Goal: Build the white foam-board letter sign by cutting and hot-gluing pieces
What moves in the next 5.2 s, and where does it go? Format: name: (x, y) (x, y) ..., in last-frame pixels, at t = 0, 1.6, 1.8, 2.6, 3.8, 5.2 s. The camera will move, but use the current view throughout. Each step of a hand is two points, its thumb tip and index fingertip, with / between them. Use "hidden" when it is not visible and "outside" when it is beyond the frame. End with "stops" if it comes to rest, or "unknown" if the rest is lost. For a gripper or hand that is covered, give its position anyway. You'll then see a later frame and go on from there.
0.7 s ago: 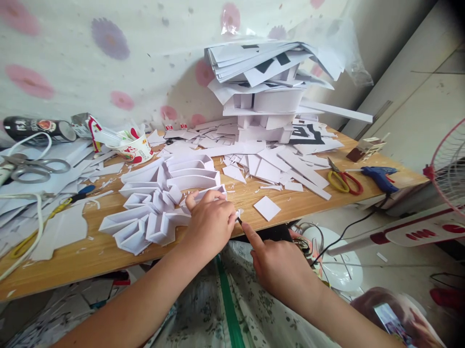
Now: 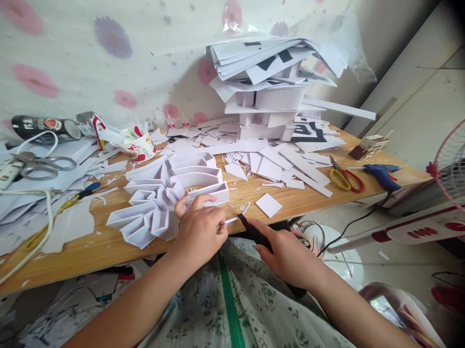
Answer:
black craft knife: (265, 244) (271, 203) (275, 205) stops
small white foam-board piece: (231, 221) (200, 206) (201, 207) (206, 213) (207, 213) (209, 216)
left hand: (218, 220)/(221, 229) (191, 200)/(194, 201) unknown
right hand: (260, 244)/(249, 219) (265, 212)/(261, 200) (243, 241)/(232, 231) (226, 253)/(214, 249) (220, 238)/(207, 224) (222, 241)/(209, 226)

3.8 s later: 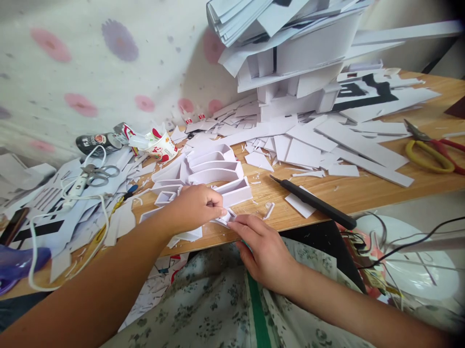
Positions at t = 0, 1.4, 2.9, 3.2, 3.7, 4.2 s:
left hand: (226, 210)/(210, 217) (222, 208)/(214, 223) (216, 206)/(207, 214) (220, 223)/(228, 204) (226, 220)/(230, 210) (213, 221)/(214, 204)

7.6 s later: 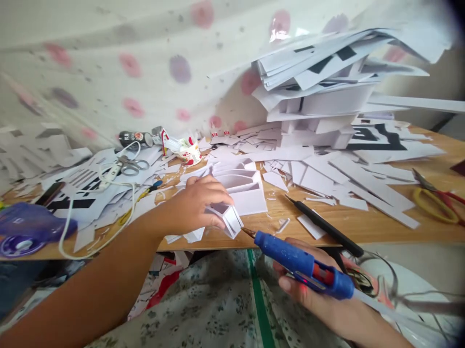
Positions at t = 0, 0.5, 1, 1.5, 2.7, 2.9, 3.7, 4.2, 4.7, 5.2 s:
blue hot glue gun: (299, 264) (264, 256) (264, 257) (271, 264) (283, 270) (284, 270) (290, 264) (285, 261) (284, 265) (286, 268)
small white foam-board piece: (232, 220) (223, 216) (220, 215) (222, 216) (229, 219) (230, 221) (228, 225) stops
left hand: (228, 229)/(233, 213) (217, 222)/(227, 208) (217, 221)/(226, 207) (218, 218)/(226, 206) (220, 227)/(231, 211) stops
right hand: (278, 282)/(290, 287) (254, 265)/(273, 276) (251, 263)/(270, 272) (256, 272)/(275, 281) (269, 279)/(277, 290) (272, 279)/(284, 291) (273, 275)/(279, 282) (271, 268)/(287, 278) (275, 276)/(289, 285) (275, 278)/(289, 287)

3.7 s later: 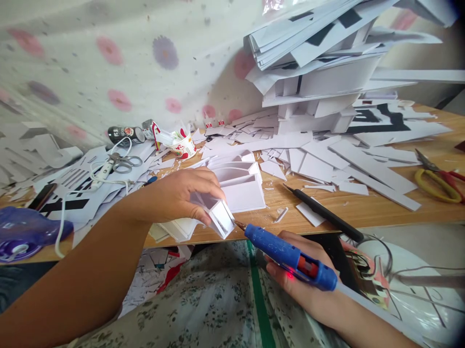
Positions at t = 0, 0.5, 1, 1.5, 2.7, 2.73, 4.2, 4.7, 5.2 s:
blue hot glue gun: (288, 256) (283, 253) (284, 258) (285, 260) (282, 266) (282, 266) (281, 259) (287, 262) (285, 265)
right hand: (272, 265)/(277, 273) (269, 259)/(286, 269) (274, 266)/(288, 275) (274, 269)/(288, 277) (272, 274)/(288, 282) (273, 275)/(288, 282) (271, 263)/(289, 272) (277, 270)/(293, 280) (275, 274)/(290, 282)

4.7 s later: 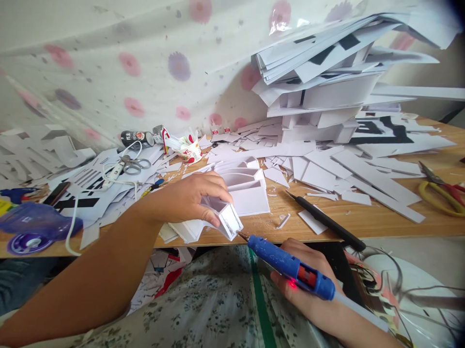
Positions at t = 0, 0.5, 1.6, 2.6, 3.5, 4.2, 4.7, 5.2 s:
blue hot glue gun: (288, 266) (286, 268) (284, 259) (281, 261) (278, 261) (275, 262) (274, 259) (274, 265)
right hand: (278, 273)/(294, 284) (276, 277)/(291, 286) (276, 267)/(292, 278) (271, 271)/(285, 279) (268, 271)/(284, 280) (264, 268)/(280, 277) (263, 266)/(279, 276) (267, 272)/(279, 280)

